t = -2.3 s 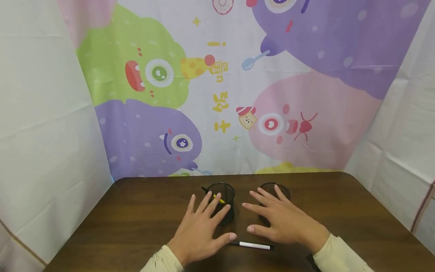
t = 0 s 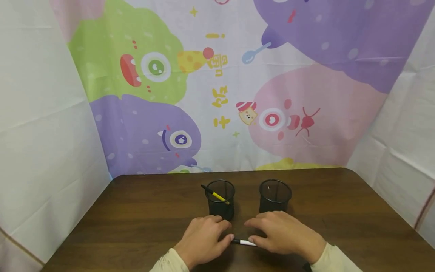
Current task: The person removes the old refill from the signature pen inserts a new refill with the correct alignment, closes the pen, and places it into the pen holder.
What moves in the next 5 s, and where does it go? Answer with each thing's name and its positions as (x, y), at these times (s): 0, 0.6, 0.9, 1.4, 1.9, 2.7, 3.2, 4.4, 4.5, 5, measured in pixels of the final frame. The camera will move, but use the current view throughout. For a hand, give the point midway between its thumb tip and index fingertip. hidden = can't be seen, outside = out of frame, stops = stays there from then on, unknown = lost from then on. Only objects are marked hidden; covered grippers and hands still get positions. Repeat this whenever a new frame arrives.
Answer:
black and white pen: (248, 243) (248, 243) (248, 243) (248, 243) (248, 243) (249, 240) (250, 239) (246, 233) stops
right hand: (244, 228) (243, 228) (243, 229) (247, 234) (248, 238) (250, 236) (253, 234) (250, 229) stops

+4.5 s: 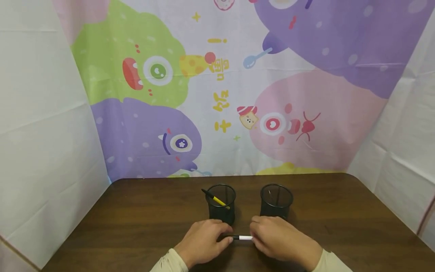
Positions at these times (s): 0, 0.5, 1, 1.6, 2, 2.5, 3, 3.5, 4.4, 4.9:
black and white pen: (247, 238) (246, 236) (245, 232) (245, 232) (245, 233) (245, 231) (245, 232) (244, 228) stops
right hand: (251, 234) (249, 232) (247, 231) (246, 230) (246, 231) (246, 229) (245, 230) (243, 225) stops

